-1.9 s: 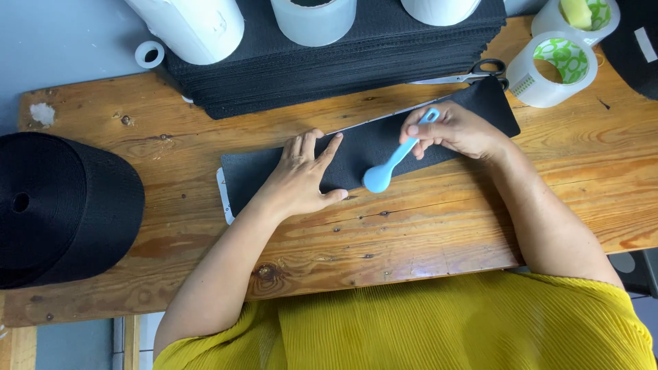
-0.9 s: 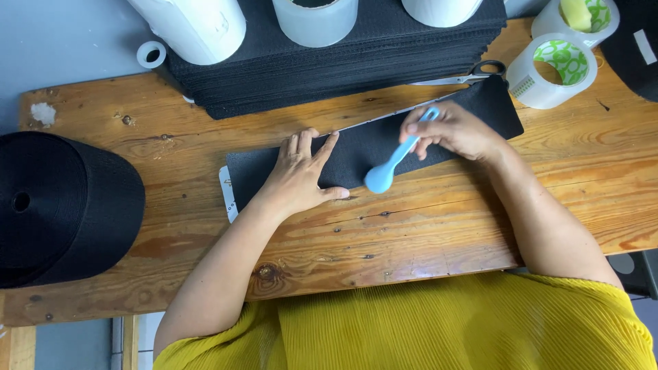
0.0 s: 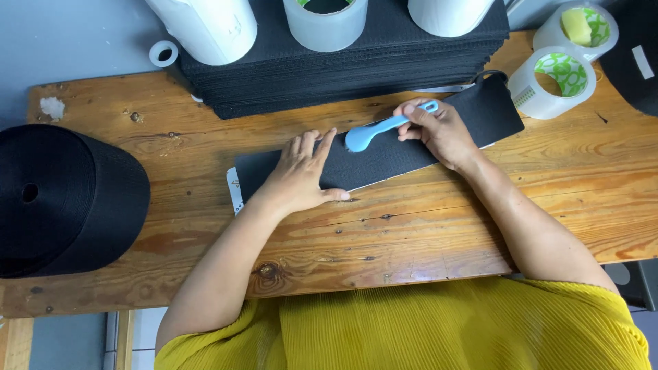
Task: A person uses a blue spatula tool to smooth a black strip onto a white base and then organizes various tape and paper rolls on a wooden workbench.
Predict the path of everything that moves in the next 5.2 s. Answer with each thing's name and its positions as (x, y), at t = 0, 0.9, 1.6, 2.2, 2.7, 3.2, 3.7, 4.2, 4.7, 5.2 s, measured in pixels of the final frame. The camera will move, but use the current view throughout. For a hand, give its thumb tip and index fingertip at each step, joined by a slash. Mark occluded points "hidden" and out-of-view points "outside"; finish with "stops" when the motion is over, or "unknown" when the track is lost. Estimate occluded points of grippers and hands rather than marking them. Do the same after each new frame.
blue spatula tool: (385, 126) (378, 177) (364, 133) (362, 128) (352, 135) (342, 134) (322, 146) (296, 154) (292, 189) (365, 157)
black strip: (380, 152) (377, 141) (393, 146) (395, 147) (392, 141) (391, 142) (402, 137) (402, 136) (399, 137) (388, 144)
left hand: (348, 198)/(333, 131) (326, 200)/(320, 137) (290, 181)/(284, 139) (265, 171)/(269, 160) (265, 165)/(269, 163) (264, 165)/(268, 163) (261, 164)/(268, 160) (264, 164)/(268, 157) (263, 163)/(268, 158) (254, 163)/(258, 156)
right hand: (404, 109)/(396, 110) (389, 153)/(383, 149) (387, 117)/(380, 120) (388, 114)/(380, 116) (378, 122)/(371, 121) (367, 119)/(360, 119) (348, 133)/(341, 132) (320, 141)/(315, 137) (316, 169)/(311, 167) (384, 136)/(379, 137)

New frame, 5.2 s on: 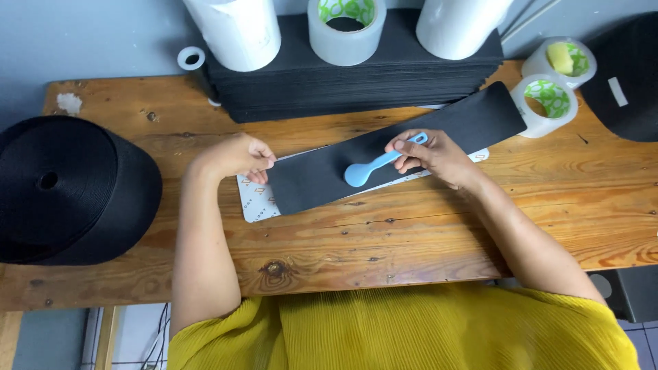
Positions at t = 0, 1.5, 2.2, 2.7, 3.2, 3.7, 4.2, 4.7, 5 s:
blue spatula tool: (380, 161) (472, 110) stops
black strip: (396, 154) (364, 165) (352, 134) (340, 122) (365, 128) (361, 132) (372, 124) (367, 136) (364, 148)
left hand: (270, 165)/(272, 160) (238, 152)/(243, 149) (229, 124)/(233, 121) (226, 115)/(230, 105) (231, 109)/(234, 105) (243, 142)/(244, 134) (248, 153)/(245, 139) (240, 137)/(237, 121) (238, 150)/(237, 138)
right hand: (395, 145)/(389, 146) (493, 102)/(511, 95) (521, 158)/(473, 91) (416, 214)/(399, 139) (471, 151)/(456, 108) (468, 149)/(463, 130) (487, 132)/(483, 127) (480, 122)/(479, 107) (475, 132)/(473, 124)

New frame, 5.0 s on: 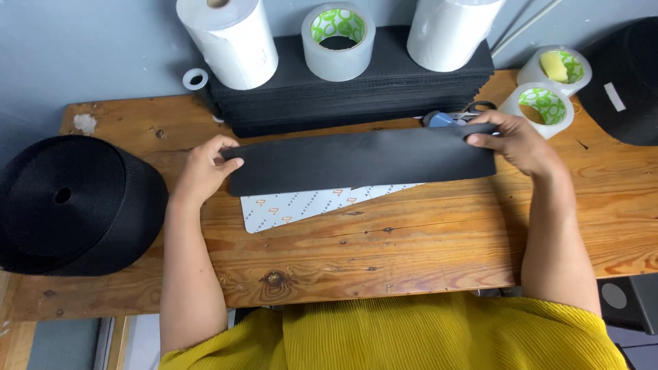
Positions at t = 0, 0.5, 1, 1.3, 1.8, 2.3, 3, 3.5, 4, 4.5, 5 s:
black strip: (360, 158) (361, 157) (368, 160) (376, 154) (371, 142) (372, 145) (362, 148) (361, 153) (364, 146) (364, 151) (358, 150)
left hand: (239, 163)/(238, 152) (262, 171)/(256, 133) (279, 161)/(275, 151) (290, 202)/(287, 156) (263, 159)/(239, 107) (251, 156)/(253, 138) (240, 153)/(246, 141) (245, 157)/(253, 143) (289, 199)/(285, 126) (277, 177)/(272, 141) (274, 171)/(275, 136)
right hand: (469, 140)/(467, 132) (462, 138)/(459, 129) (465, 137)/(462, 128) (476, 128)/(475, 121) (491, 121)/(490, 114) (491, 129)/(485, 113) (487, 130)/(478, 122) (483, 129)/(472, 120) (485, 129)/(473, 119) (477, 130)/(468, 126) (420, 182)/(416, 119)

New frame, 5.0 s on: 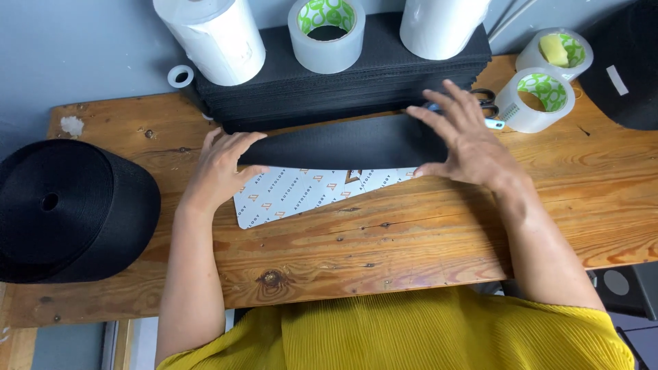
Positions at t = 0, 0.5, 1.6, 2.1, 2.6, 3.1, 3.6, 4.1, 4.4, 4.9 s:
black strip: (352, 145) (346, 148) (346, 147) (347, 154) (347, 155) (347, 155) (345, 153) stops
left hand: (266, 170)/(266, 133) (265, 176)/(266, 135) (280, 164)/(276, 138) (276, 177)/(274, 142) (275, 178)/(273, 148) (275, 181)/(274, 144) (263, 175)/(261, 143) (254, 177)/(253, 144) (251, 175)/(251, 139) (249, 178)/(248, 139)
right hand: (416, 176)/(410, 111) (416, 173)/(414, 105) (415, 153)/(410, 136) (417, 169)/(409, 128) (412, 161)/(407, 135) (413, 162)/(410, 132) (422, 156)/(418, 130) (418, 175)/(421, 125) (421, 167)/(423, 135) (427, 167)/(423, 125)

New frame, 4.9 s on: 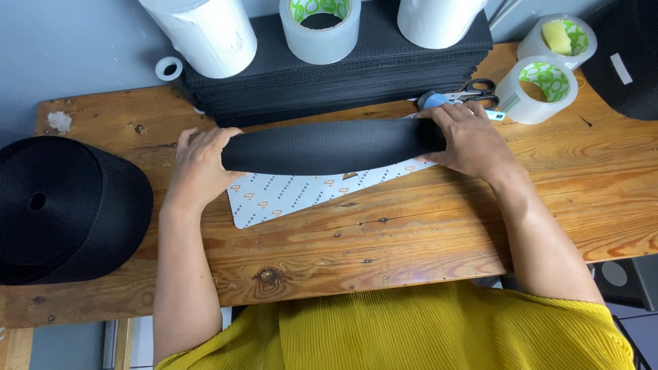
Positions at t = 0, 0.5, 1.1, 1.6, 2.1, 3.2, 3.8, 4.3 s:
black strip: (337, 147) (341, 152) (345, 152) (345, 152) (341, 158) (346, 145) (348, 151) (349, 156)
left hand: (243, 174)/(241, 133) (259, 198)/(232, 106) (203, 133)/(194, 111) (213, 159)/(208, 147) (202, 152)/(204, 142) (210, 162)/(197, 161) (288, 195)/(290, 148) (293, 194)/(284, 163)
right hand: (425, 160)/(421, 117) (425, 172)/(430, 86) (486, 90)/(499, 81) (472, 124)/(468, 119) (480, 123)/(472, 114) (479, 127)/(483, 115) (466, 138)/(467, 126) (467, 142)/(465, 134)

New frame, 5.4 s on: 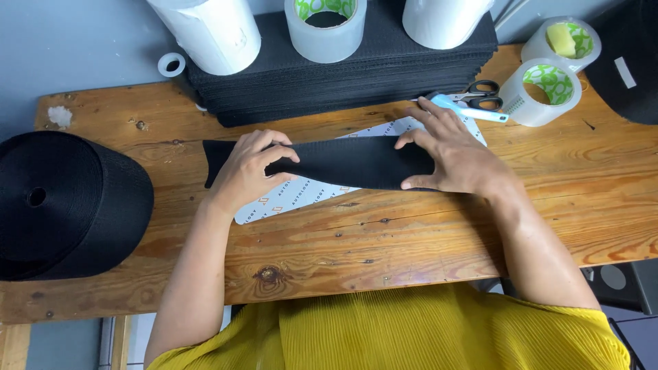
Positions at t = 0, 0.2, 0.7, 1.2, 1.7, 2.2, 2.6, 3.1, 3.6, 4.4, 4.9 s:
black strip: (344, 161) (341, 158) (340, 147) (338, 149) (337, 150) (334, 149) (330, 146) (330, 148) (333, 147) (332, 155) (332, 161)
left hand: (291, 176)/(293, 161) (292, 175)/(292, 155) (292, 171)/(292, 132) (272, 170)/(268, 144) (269, 171)/(265, 147) (253, 174)/(252, 145) (242, 162)/(243, 145) (243, 172)/(240, 148) (241, 174)/(230, 156) (283, 189)/(274, 147) (283, 181)/(284, 146)
right hand: (402, 189)/(401, 145) (394, 200)/(395, 150) (399, 156)/(400, 144) (396, 145)/(399, 144) (407, 156)/(393, 125) (418, 154)/(412, 127) (417, 145)/(420, 139) (423, 148)/(419, 130) (431, 156)/(435, 130) (422, 151)/(417, 127) (397, 182)/(390, 136)

